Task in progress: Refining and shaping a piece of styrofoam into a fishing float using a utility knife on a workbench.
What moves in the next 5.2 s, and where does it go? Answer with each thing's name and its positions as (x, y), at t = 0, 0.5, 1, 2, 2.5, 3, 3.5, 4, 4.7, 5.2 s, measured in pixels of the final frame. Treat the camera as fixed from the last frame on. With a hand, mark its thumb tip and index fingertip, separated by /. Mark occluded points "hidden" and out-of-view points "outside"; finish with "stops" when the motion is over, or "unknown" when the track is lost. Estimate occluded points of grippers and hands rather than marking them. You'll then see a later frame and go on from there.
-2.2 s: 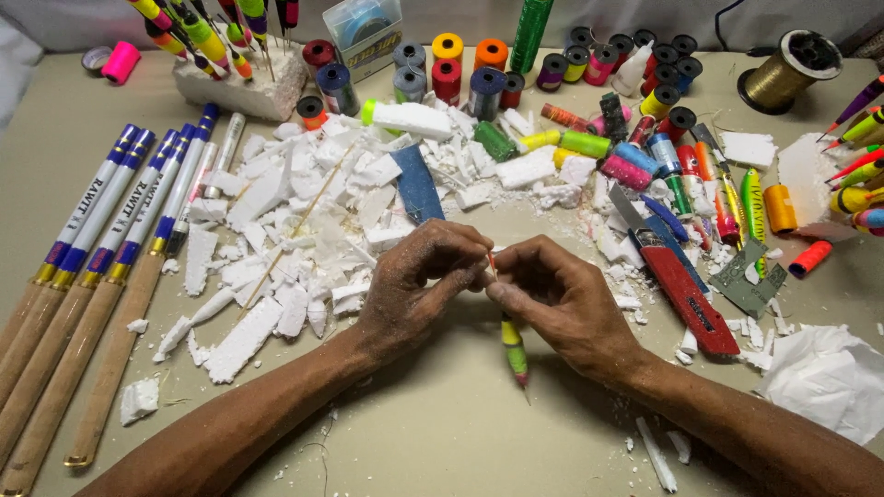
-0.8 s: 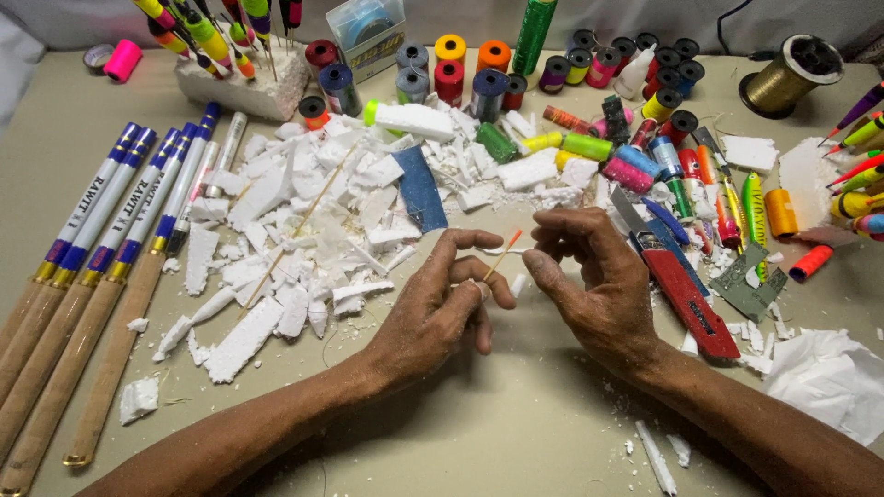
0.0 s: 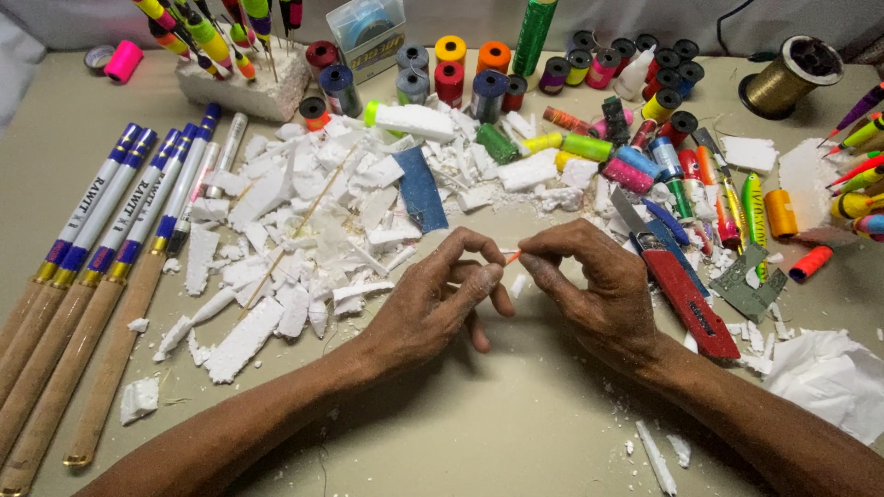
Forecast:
yellow-green fishing float with orange tip: (467, 290) (466, 292) (454, 288) (450, 296) (449, 299) (464, 303) (470, 302) (464, 296) (464, 289) (448, 293)
left hand: (499, 267)/(505, 261) (491, 262)/(499, 263) (474, 247)/(482, 246) (436, 233)/(449, 231) (432, 228)/(449, 225) (477, 259)/(475, 219) (483, 267)/(486, 231) (475, 256)/(479, 229) (484, 261)/(495, 236) (483, 263)/(498, 267)
right hand: (527, 256)/(523, 242) (549, 244)/(540, 238) (535, 258)/(533, 254) (536, 259)/(534, 262) (539, 259)/(535, 264) (547, 252)/(544, 257) (504, 286)/(500, 240) (536, 251)/(528, 257) (524, 260)/(517, 252) (512, 280)/(501, 267)

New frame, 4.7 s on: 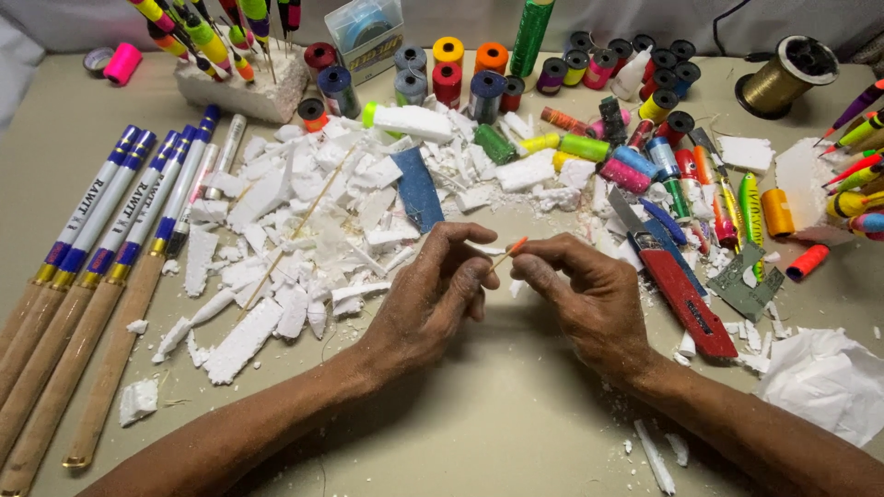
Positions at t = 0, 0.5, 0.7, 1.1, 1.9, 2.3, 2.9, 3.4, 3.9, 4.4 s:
yellow-green fishing float with orange tip: (461, 289) (445, 293) (449, 296) (444, 274) (450, 284) (443, 293) (440, 295) (443, 297) (445, 296) (460, 314)
red utility knife: (675, 283) (675, 283) (675, 283) (673, 277) (571, 269) (569, 272) (566, 271) (567, 269) (609, 243) (627, 254)
left hand: (481, 261)/(492, 236) (479, 263)/(495, 267) (503, 279)/(500, 265) (477, 251)/(479, 263) (479, 262)/(484, 266) (480, 267)/(482, 273) (480, 267)/(475, 276) (483, 271)/(481, 280) (489, 280)/(489, 277) (507, 305)/(510, 294)
right hand: (521, 260)/(514, 252) (508, 280)/(498, 266) (503, 288)/(490, 279) (601, 220)/(650, 201) (564, 290)/(558, 245) (558, 284)/(552, 241) (559, 284)/(551, 243) (559, 280)/(555, 241) (591, 249)/(606, 208) (533, 289)/(533, 291)

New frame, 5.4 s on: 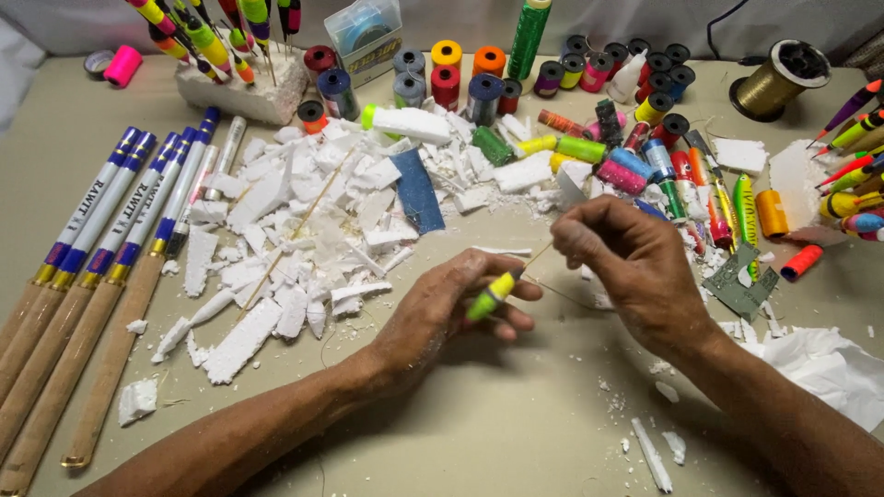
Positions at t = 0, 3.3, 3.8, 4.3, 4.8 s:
red utility knife: (622, 254) (622, 254) (604, 246) (619, 247) (616, 249)
left hand: (483, 258)/(525, 270) (366, 119)/(372, 89) (249, 154)/(267, 124) (267, 202)/(271, 175) (320, 172)/(329, 127)
right hand: (564, 234)/(558, 236) (776, 155)/(795, 134) (596, 263)/(609, 219) (606, 260)/(620, 215) (606, 261)/(618, 216)

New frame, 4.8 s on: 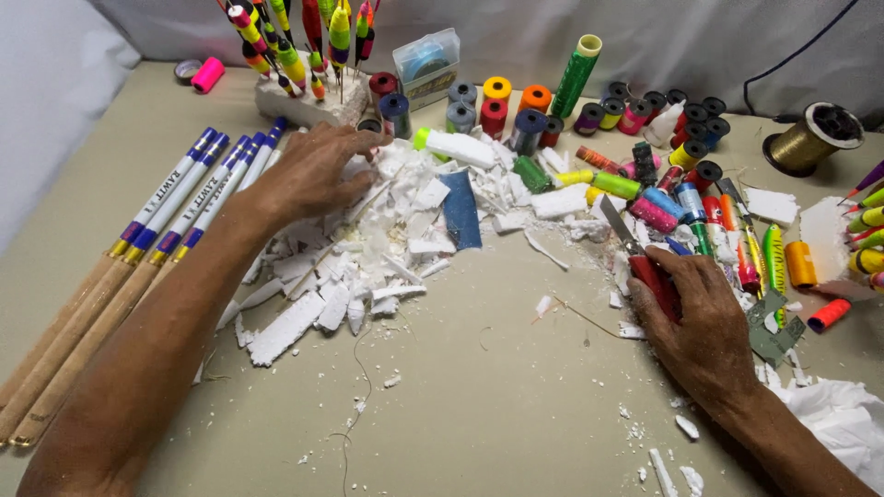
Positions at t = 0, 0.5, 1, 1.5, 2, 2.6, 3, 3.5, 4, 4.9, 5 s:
red utility knife: (648, 275) (646, 276) (648, 274) (665, 264) (621, 299) (612, 295) (612, 295) (585, 273) (576, 259) (568, 270) (564, 274)
small rounded styrofoam ball: hidden hidden hidden hidden hidden (453, 198) (479, 219) (486, 232) (493, 243) stops
left hand: (375, 180)/(387, 142) (387, 193)/(415, 148) (396, 207)/(409, 178) (388, 183)/(394, 160) (420, 192)/(432, 175) (443, 207)/(473, 188) (471, 229)/(491, 214) (499, 249)/(510, 224) (399, 197)/(409, 171) (483, 233)/(503, 209) (487, 238)/(501, 208)
right hand: (635, 289)/(650, 247) (634, 288)/(650, 248) (634, 286)/(651, 249) (654, 279)/(674, 238) (616, 320)/(624, 279) (608, 314)/(607, 283) (607, 312)/(605, 285) (583, 285)/(578, 259) (576, 272)/(573, 249) (571, 286)/(568, 249) (559, 292)/(562, 248)

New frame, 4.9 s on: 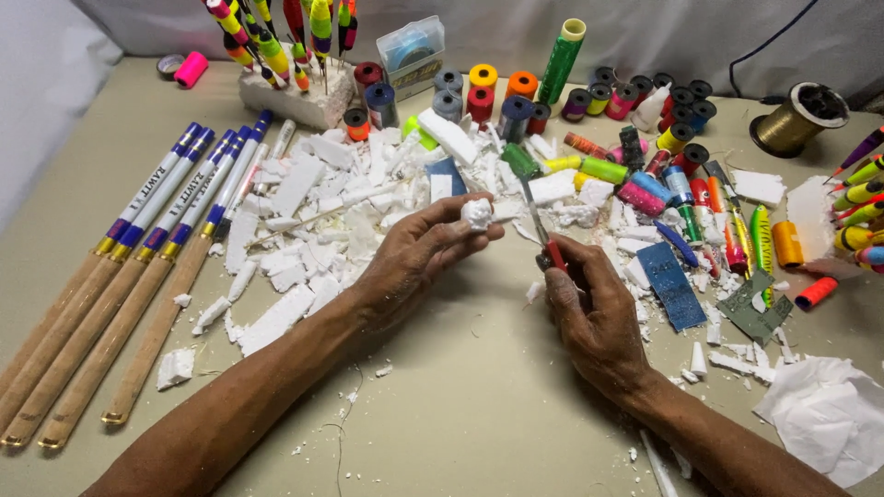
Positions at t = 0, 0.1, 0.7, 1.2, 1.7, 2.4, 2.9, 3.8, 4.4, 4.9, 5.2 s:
red utility knife: (554, 255) (550, 260) (555, 292) (529, 306) (528, 313) (520, 306) (522, 308) stops
small rough styrofoam chunk: (477, 213) (476, 215) (479, 253) (483, 255) (488, 260) (485, 261) (484, 260) (481, 265) stops
left hand: (467, 221)/(488, 196) (471, 225)/(486, 195) (479, 271)/(486, 237) (482, 268)/(475, 262) (484, 272)/(484, 264) (483, 273)/(485, 263) (480, 272)/(484, 261) (475, 278)/(484, 255) (481, 277)/(480, 259) stops
right hand: (557, 271)/(554, 235) (545, 277)/(547, 234) (551, 318)/(552, 261) (531, 335)/(522, 279) (533, 346)/(522, 285) (521, 329)/(512, 272) (520, 335)/(512, 277) (520, 338)/(512, 281) (529, 342)/(520, 285) (524, 343)/(516, 283) (519, 342)/(514, 285)

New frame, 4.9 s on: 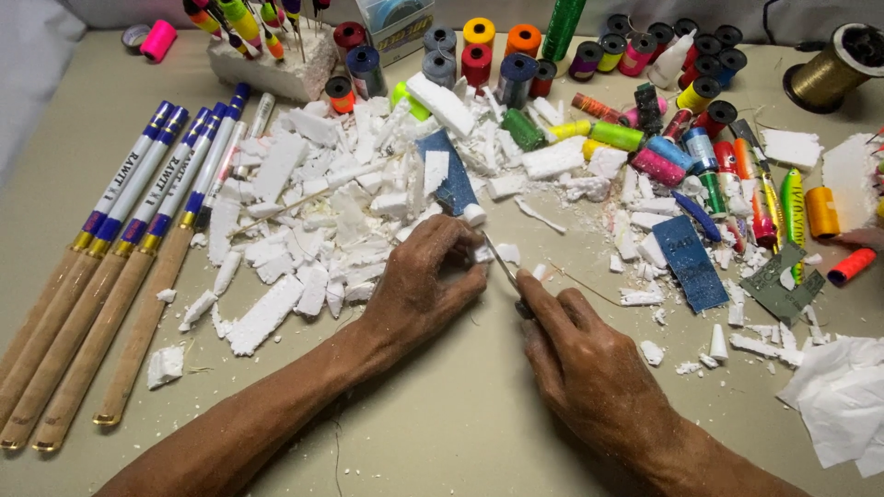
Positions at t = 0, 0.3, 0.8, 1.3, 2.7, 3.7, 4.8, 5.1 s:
left hand: (480, 262)/(478, 246) (478, 263)/(477, 249) (475, 260)/(484, 221) (480, 260)/(478, 233) (474, 262)/(471, 242) (473, 263)/(464, 249) stops
right hand: (529, 333)/(519, 269) (524, 332)/(518, 270) (542, 344)/(531, 283) (540, 339)/(527, 276) (538, 333)/(529, 271) (518, 330)/(508, 268) (520, 332)/(512, 268) (523, 341)/(515, 278)

